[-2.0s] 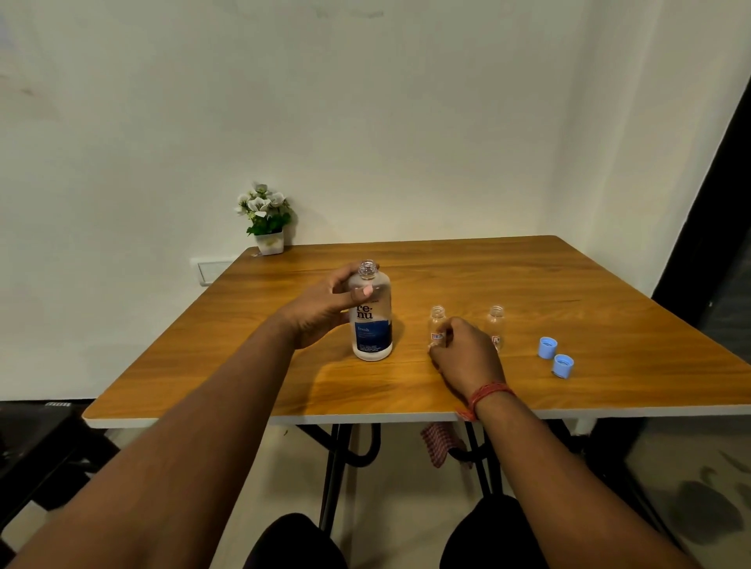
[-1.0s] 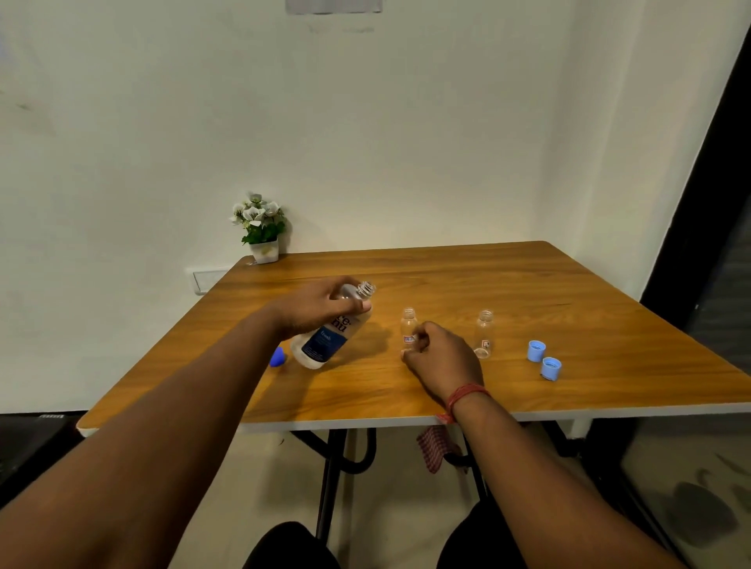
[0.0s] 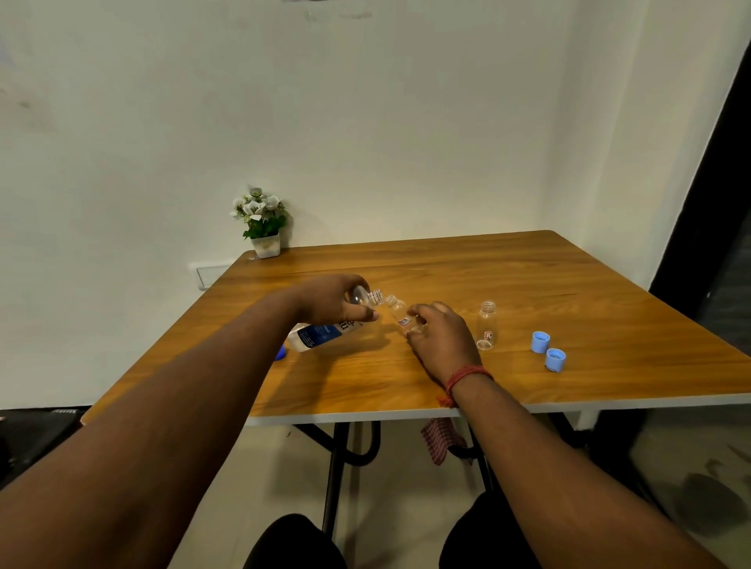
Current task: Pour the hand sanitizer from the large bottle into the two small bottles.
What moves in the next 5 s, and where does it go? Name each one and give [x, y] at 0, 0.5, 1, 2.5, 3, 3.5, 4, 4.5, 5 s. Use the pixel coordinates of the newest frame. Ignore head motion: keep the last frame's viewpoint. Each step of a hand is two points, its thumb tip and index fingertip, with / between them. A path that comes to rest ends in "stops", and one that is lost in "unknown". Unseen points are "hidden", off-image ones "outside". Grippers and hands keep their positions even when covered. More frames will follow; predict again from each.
large clear bottle with blue label: [330, 324] [328, 321] [327, 318] [329, 312] stops

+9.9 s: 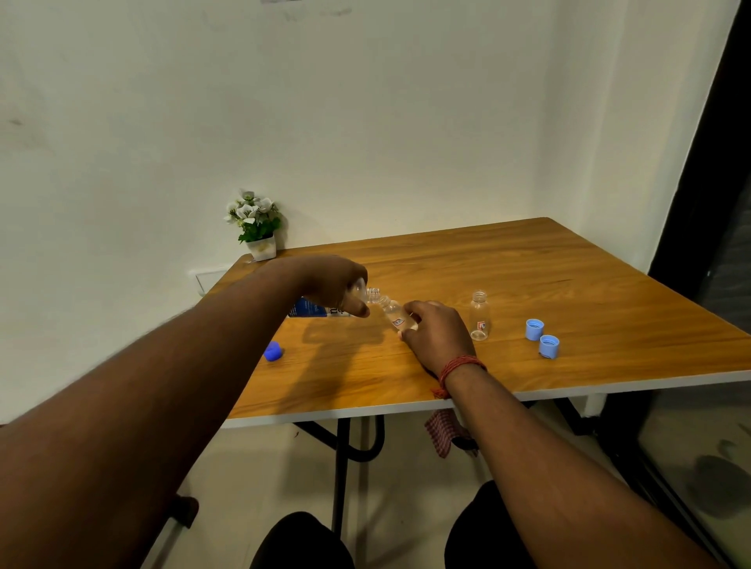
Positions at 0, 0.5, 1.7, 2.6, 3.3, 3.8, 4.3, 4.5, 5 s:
small clear bottle: [479, 316] [479, 316] [479, 316] [479, 316] [479, 316] [481, 315] [474, 318] [456, 319] [426, 332]
left hand: [367, 312]/[365, 289] [370, 310]/[368, 287] [341, 274]/[345, 262] [332, 278]/[338, 269] [288, 292]/[308, 292] [298, 290]/[317, 287] [305, 279]/[333, 279] [311, 277]/[337, 275] [307, 284]/[340, 286]
right hand: [404, 327]/[403, 307] [402, 327]/[403, 309] [398, 332]/[405, 318] [395, 336]/[404, 326] [405, 336]/[416, 317] [480, 329]/[492, 314] [467, 334]/[471, 331] [450, 339]/[453, 334] [422, 350]/[426, 339]

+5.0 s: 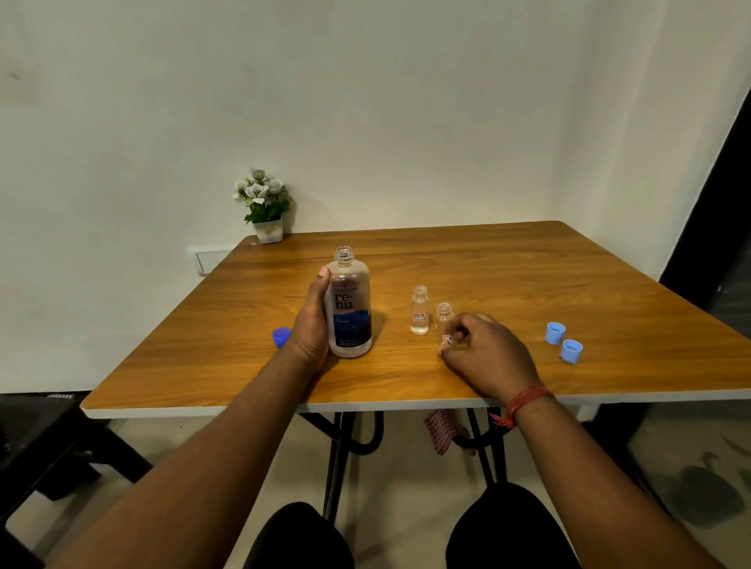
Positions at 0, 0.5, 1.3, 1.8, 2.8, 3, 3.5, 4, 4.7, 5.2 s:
large clear bottle with blue label: [349, 305] [350, 316] [351, 323] [363, 318] [356, 316] [355, 316] stops
small clear bottle: [446, 328] [435, 330] stops
left hand: [329, 270]/[361, 274] [348, 265]/[371, 287] [393, 288]/[377, 305] [407, 287]/[383, 303] [404, 291]/[381, 299] [403, 292]/[381, 298] [402, 294]/[378, 298] stops
right hand: [441, 346]/[446, 335] [428, 347]/[430, 334] [432, 344]/[429, 330] [431, 345]/[427, 329] [436, 342]/[429, 326] [434, 342]/[428, 324] [434, 341]/[428, 320] stops

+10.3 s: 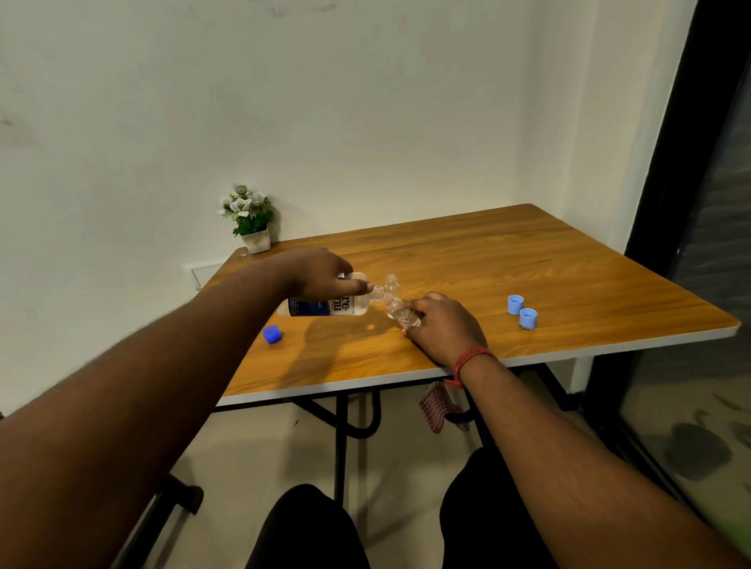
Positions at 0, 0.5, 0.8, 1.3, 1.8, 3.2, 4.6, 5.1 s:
small clear bottle: [401, 311] [402, 311] [402, 312] [402, 312] [403, 311] [403, 311] [411, 306] [425, 297]
left hand: [371, 283]/[346, 290] [372, 283]/[346, 288] [372, 282]/[346, 289] [372, 283]/[345, 289] [373, 283]/[345, 289] [372, 283]/[346, 288] [314, 255]/[333, 262] [305, 264]/[332, 265]
right hand: [404, 321]/[402, 300] [405, 324]/[401, 300] [405, 323]/[402, 299] [405, 324]/[402, 301] [406, 324]/[402, 300] [405, 322]/[400, 302] [409, 321]/[413, 316] [424, 308]/[426, 306]

